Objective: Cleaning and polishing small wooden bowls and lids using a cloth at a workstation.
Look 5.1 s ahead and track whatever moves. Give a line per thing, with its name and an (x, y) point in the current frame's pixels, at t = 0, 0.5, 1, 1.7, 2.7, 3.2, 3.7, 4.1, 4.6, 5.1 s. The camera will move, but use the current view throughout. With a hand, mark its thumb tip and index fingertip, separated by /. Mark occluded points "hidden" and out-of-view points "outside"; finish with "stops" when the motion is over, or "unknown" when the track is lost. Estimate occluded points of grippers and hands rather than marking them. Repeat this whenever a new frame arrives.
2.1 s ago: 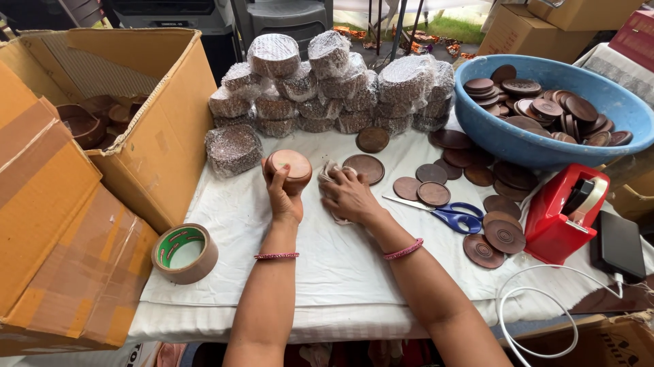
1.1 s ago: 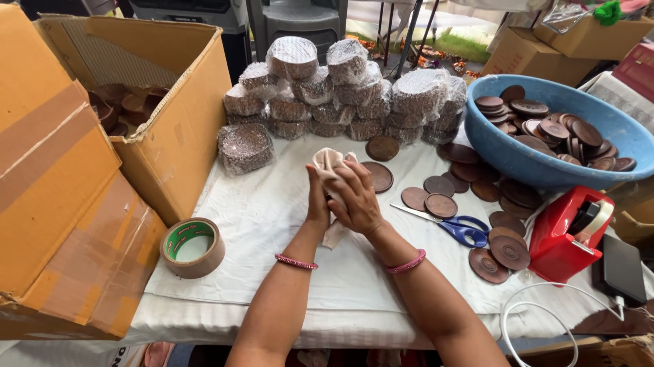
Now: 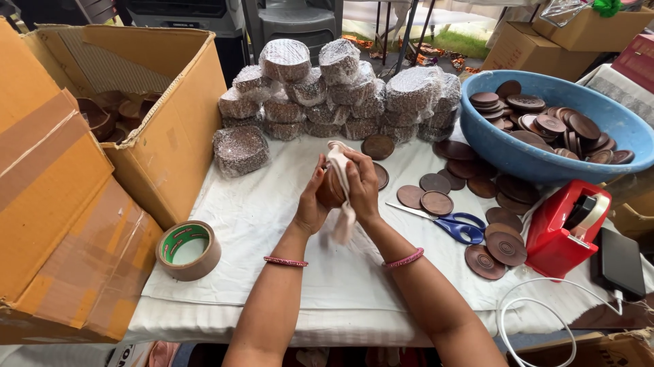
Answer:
small round wooden bowl: (331, 186) (317, 174) (326, 178) (337, 186) (340, 183) (325, 187) (334, 186) (324, 189) (324, 169) (337, 188)
off-white polishing cloth: (340, 178) (304, 177) (338, 181) (349, 179) (349, 201) (329, 175) (346, 182) (344, 201) (329, 191) (323, 198)
left hand: (318, 169)/(323, 155) (276, 163)/(319, 157) (313, 164)/(331, 158) (331, 172)/(341, 156) (331, 178)/(333, 155) (305, 168)/(327, 162) (321, 172)/(330, 159) (291, 173)/(308, 179) (299, 167)/(297, 160) outside
right hand: (349, 165)/(344, 154) (307, 204)/(301, 186) (339, 173)/(341, 159) (343, 176)/(352, 154) (354, 163)/(332, 168) (324, 207)/(317, 176) (338, 180)/(340, 160) (349, 165)/(333, 171) (317, 194)/(320, 185) (312, 208)/(326, 186)

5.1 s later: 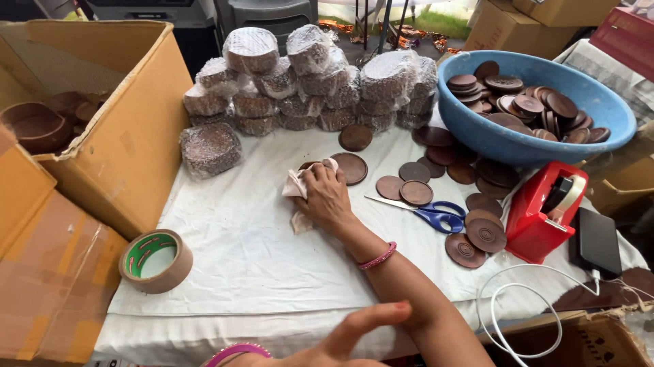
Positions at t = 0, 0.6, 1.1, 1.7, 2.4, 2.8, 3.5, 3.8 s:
small round wooden bowl: (315, 175) (313, 173) (305, 170) (309, 168) (334, 178) (336, 175) (314, 170) (317, 174)
off-white polishing cloth: (300, 187) (321, 173) (292, 186) (313, 178) (350, 158) (355, 163) (320, 173) (321, 174)
left hand: outside (315, 150)/(303, 132) (282, 162)/(304, 145) (290, 153)/(299, 139) (343, 194)/(344, 170) (349, 180)/(333, 148) (296, 158)/(313, 149) (303, 164)/(320, 148)
right hand: (290, 197)/(303, 174) (308, 168)/(310, 168) (292, 207)/(293, 180) (297, 185)/(311, 173) (356, 145)/(342, 154) (370, 145)/(347, 153) (306, 177)/(316, 170) (321, 162)/(317, 170)

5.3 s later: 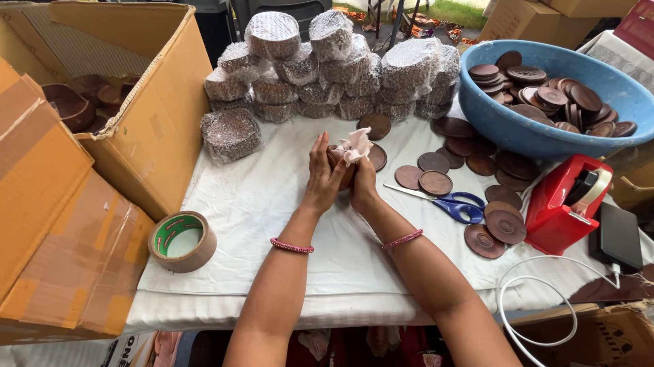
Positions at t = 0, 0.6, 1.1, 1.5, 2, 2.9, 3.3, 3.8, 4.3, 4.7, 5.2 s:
small round wooden bowl: (342, 166) (311, 163) (321, 162) (329, 162) (330, 160) (330, 164) (311, 165) (318, 163) (324, 159) (320, 157) (318, 160)
off-white polishing cloth: (355, 148) (324, 168) (329, 165) (340, 177) (334, 132) (338, 167) (316, 160) (322, 172) (336, 153) stops
left hand: (344, 161)/(325, 132) (291, 144)/(317, 140) (308, 145)/(330, 147) (331, 161)/(321, 133) (331, 156)/(315, 132) (333, 167)/(326, 135) (296, 147)/(315, 133) (310, 156)/(317, 137) (317, 149)/(318, 130) (307, 147)/(335, 144) (295, 144)/(326, 138)
right hand: (359, 149)/(342, 145) (326, 181)/(318, 169) (325, 176)/(324, 165) (333, 170)/(328, 167) (357, 141)/(328, 143) (345, 141)/(321, 155) (307, 186)/(315, 171) (306, 190)/(324, 182) (329, 156)/(320, 160) (310, 181)/(323, 158) (313, 170)/(322, 156)

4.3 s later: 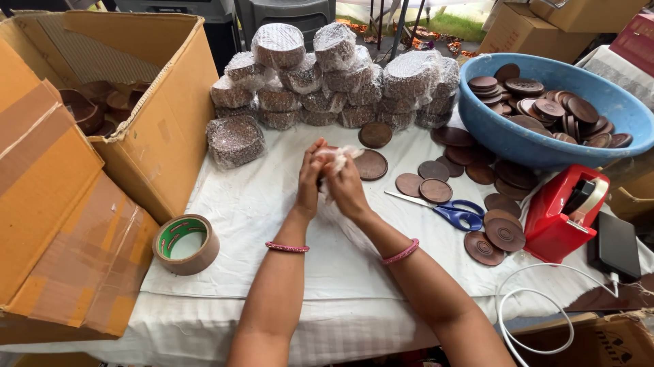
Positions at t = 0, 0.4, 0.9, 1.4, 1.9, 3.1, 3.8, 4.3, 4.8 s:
small round wooden bowl: (327, 166) (323, 164) (321, 167) (329, 168) (334, 170) (330, 167) (317, 177) (317, 173) (331, 175)
off-white polishing cloth: (339, 160) (338, 158) (341, 157) (348, 159) (351, 160) (347, 163) (326, 173) (351, 134) (358, 161)
left hand: (320, 156)/(322, 138) (311, 154)/(338, 152) (299, 151)/(329, 146) (320, 167)/(326, 145) (320, 153)/(336, 148) (318, 157)/(329, 146) (304, 156)/(329, 154) (295, 149)/(322, 149) (338, 168)/(335, 152)
right hand: (332, 163)/(324, 167) (314, 188)/(326, 165) (317, 177)/(325, 164) (326, 170)/(330, 159) (324, 167)/(332, 162) (326, 172)/(327, 164) (310, 206)/(322, 185) (343, 159)/(345, 148) (344, 168)/(343, 160)

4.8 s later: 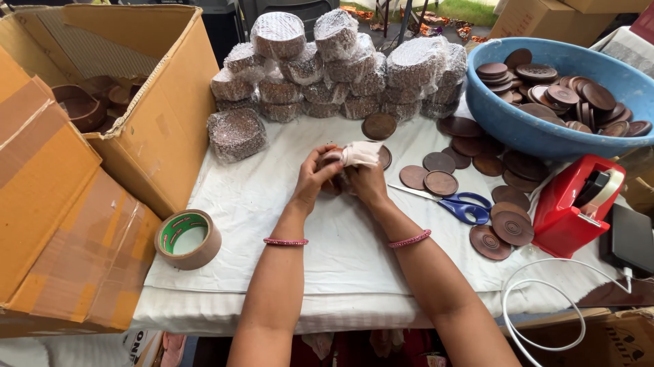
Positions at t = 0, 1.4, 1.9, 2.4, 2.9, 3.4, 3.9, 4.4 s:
small round wooden bowl: (332, 170) (336, 171) (340, 163) (346, 165) stops
left hand: (339, 163)/(336, 147) (330, 171)/(337, 150) (348, 182)/(339, 144) (350, 181)/(341, 144) (353, 185)/(344, 146) (341, 175)/(345, 149) (337, 172)/(343, 149) (338, 170)/(344, 149)

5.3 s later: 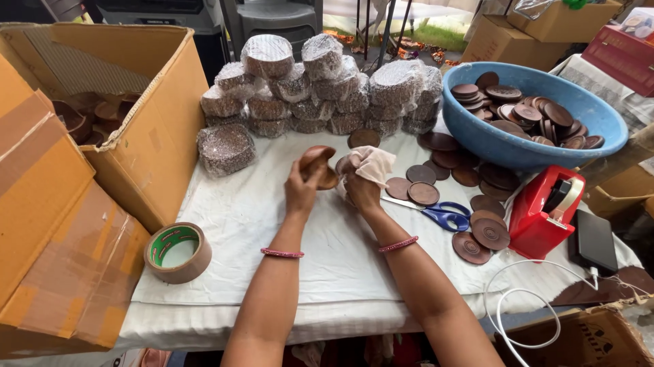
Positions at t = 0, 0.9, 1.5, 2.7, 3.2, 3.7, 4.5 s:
small round wooden bowl: (318, 167) (319, 173) (306, 171) (287, 165) (326, 179) (311, 173) (315, 173)
off-white polishing cloth: (368, 164) (341, 167) (326, 166) (311, 192) (344, 147) (334, 154) (348, 155)
left hand: (322, 164)/(310, 156) (313, 171)/(311, 149) (286, 157)/(308, 148) (263, 158)/(265, 152) (300, 160)/(329, 158) (283, 157)/(315, 150) (284, 157)/(311, 153)
right hand: (342, 170)/(344, 151) (324, 167)/(325, 164) (307, 186)/(309, 176) (318, 179)/(320, 169) (357, 147)/(353, 156) (365, 144)/(375, 154) (352, 157)/(356, 149)

